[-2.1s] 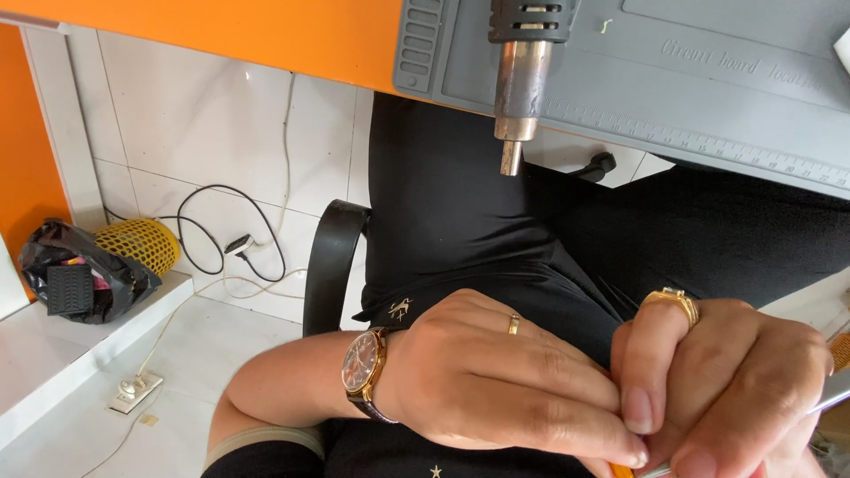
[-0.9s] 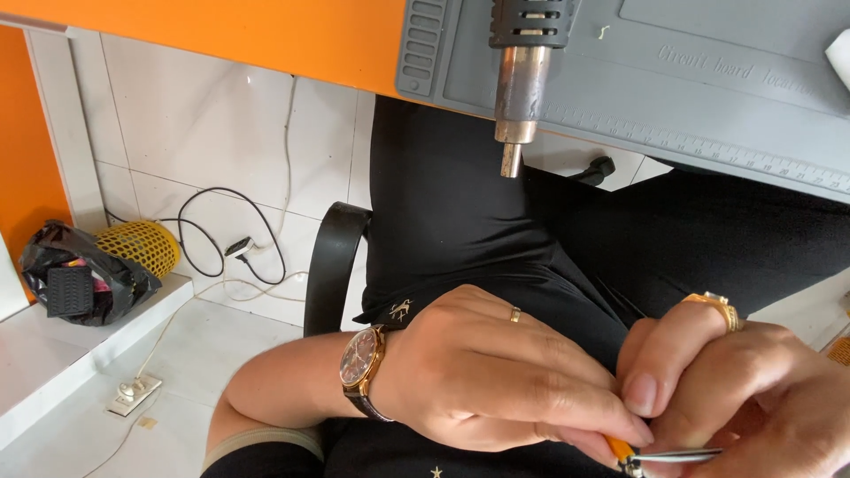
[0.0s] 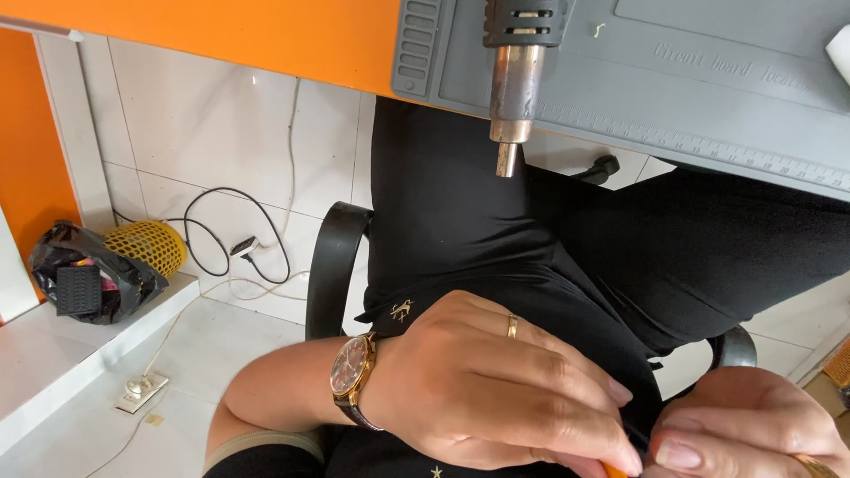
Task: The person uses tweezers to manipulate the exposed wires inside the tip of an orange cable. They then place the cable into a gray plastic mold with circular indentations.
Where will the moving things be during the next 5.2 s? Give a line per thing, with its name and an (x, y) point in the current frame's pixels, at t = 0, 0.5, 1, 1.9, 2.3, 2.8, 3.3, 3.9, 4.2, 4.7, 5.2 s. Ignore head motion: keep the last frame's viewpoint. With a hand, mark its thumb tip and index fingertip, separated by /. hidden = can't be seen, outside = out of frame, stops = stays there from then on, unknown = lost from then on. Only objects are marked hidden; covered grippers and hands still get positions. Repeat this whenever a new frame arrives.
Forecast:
white earbud with orange stem: (614, 470) (613, 468) (611, 463) (614, 459) (608, 462) (598, 439) (598, 404) (620, 438) (616, 434) (611, 420) (607, 407)
metal tweezers: hidden hidden hidden hidden hidden (730, 471) (821, 390) (799, 428) (794, 419) (746, 390) (742, 386)
left hand: (600, 469)/(625, 458) (605, 464)/(626, 458) (599, 462)/(619, 446) (591, 441)/(622, 437) (597, 444)/(624, 442) (585, 442)/(621, 425) (592, 421)/(616, 389) (603, 431)/(619, 410) (600, 437)/(614, 408) (582, 398)/(621, 389) (592, 412)/(617, 389)
right hand: (668, 464)/(664, 434) (653, 471)/(650, 432) (647, 461)/(647, 422) (667, 464)/(661, 429) (666, 467)/(659, 445) (702, 471)/(720, 438) (829, 439)/(748, 375) outside/(628, 445) outside/(627, 436) (613, 443)/(597, 414) (648, 427)/(605, 406)

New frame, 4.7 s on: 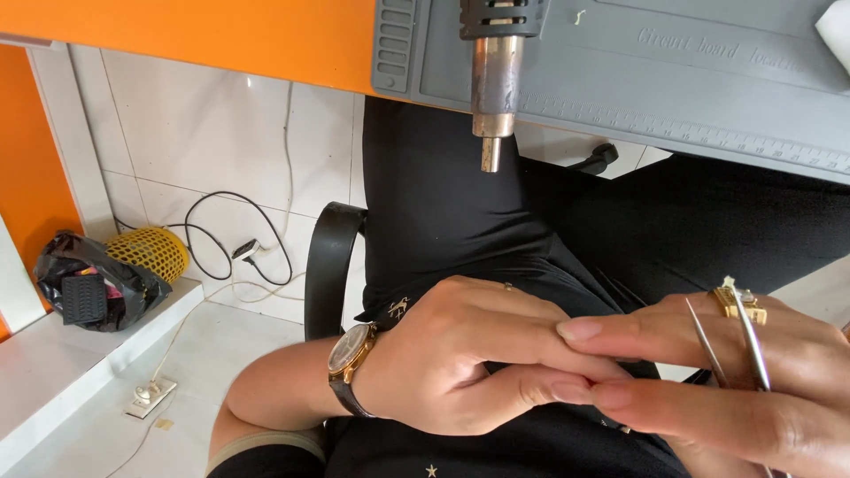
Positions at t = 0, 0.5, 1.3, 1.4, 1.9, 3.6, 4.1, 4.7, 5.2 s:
white earbud with orange stem: (606, 413) (602, 401) (513, 360) (442, 263) (795, 242) outside outside (505, 256) (475, 119)
metal tweezers: (744, 378) (739, 375) outside outside outside outside outside (684, 282) (703, 180)
left hand: (576, 392)/(616, 381) (587, 405)/(612, 382) (511, 353)/(537, 332) (450, 242)/(470, 233) outside unknown
right hand: (610, 437)/(592, 408) (644, 420)/(600, 399) (840, 248)/(775, 208) (812, 185)/(825, 159) (793, 283)/(779, 194) outside outside (615, 275)/(581, 190) (627, 106)/(663, 113)

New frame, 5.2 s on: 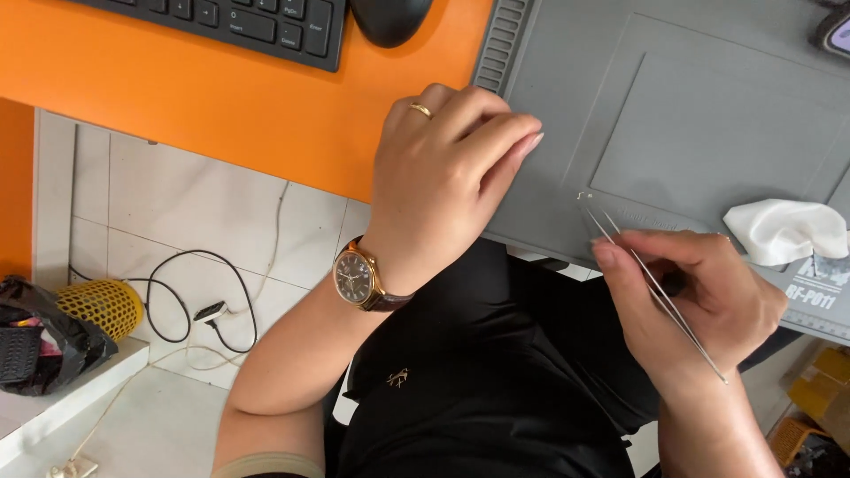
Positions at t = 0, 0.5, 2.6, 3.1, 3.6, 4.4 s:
white earbud with orange stem: (517, 241) (498, 159) (498, 159) (498, 159) (498, 155) (598, 197)
metal tweezers: (660, 292) (670, 338) outside stops
gray mold with circular indentations and red knobs: hidden hidden hidden hidden (774, 233) (627, 204)
left hand: (528, 131)/(529, 135) (573, 242)/(578, 236) (454, 247)/(451, 206) (479, 272)/(468, 237) (484, 167)/(501, 129) (587, 190)/(609, 178)
right hand: (607, 235)/(631, 244) (594, 294)/(614, 300) unknown

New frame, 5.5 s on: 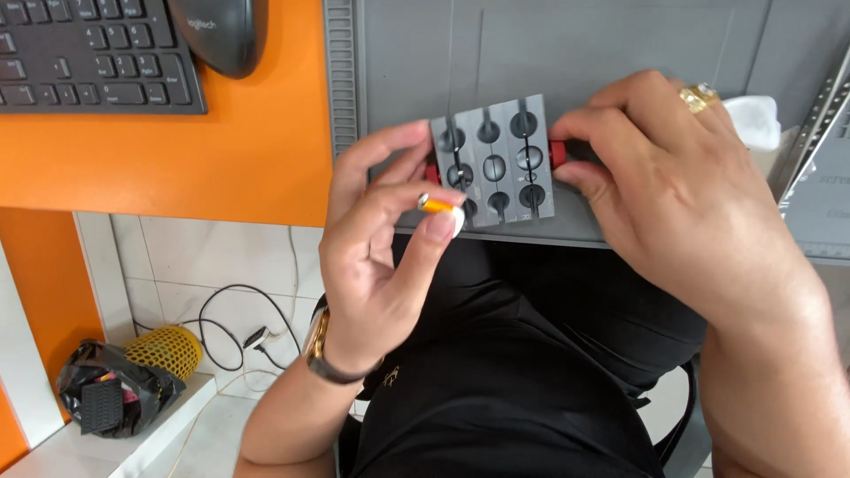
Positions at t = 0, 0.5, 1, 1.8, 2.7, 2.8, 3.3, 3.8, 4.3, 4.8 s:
white earbud with orange stem: (442, 208) (489, 223) (487, 213) (471, 234) (424, 226) (418, 233) (396, 265) (400, 270) (409, 278) (459, 312)
gray mold with circular indentations and red knobs: (493, 163) (496, 163) (497, 165) (498, 157) (491, 180) (492, 191) (473, 206) (473, 218) stops
left hand: (442, 210)/(458, 197) (495, 219)/(493, 207) (484, 212)/(487, 196) (469, 221)/(474, 219) (411, 205)/(417, 203) (399, 211)/(406, 201) (378, 250)/(384, 248) (375, 259)/(390, 262) (388, 265)/(396, 268) (462, 320)/(455, 322)
right hand: (564, 154)/(569, 129) (563, 157)/(568, 144) (563, 162)/(568, 135) (571, 146)/(573, 140) (530, 203)/(574, 189) (531, 219)/(560, 207) (427, 158)/(455, 151) (413, 169)/(503, 169) (404, 199)/(460, 133) (404, 199)/(464, 156)

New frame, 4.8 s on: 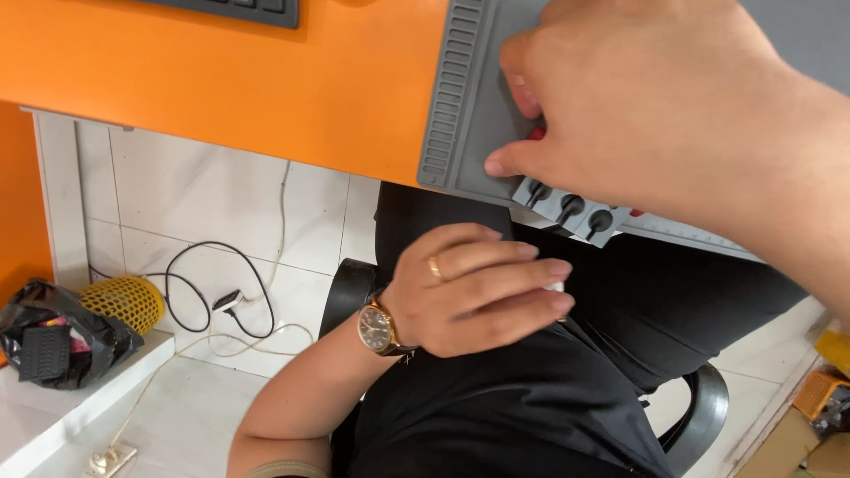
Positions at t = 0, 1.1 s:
white earbud with orange stem: (558, 289) (583, 205)
gray mold with circular indentations and red knobs: (575, 199) (599, 194)
left hand: (562, 298)/(562, 299) (552, 207)/(581, 211)

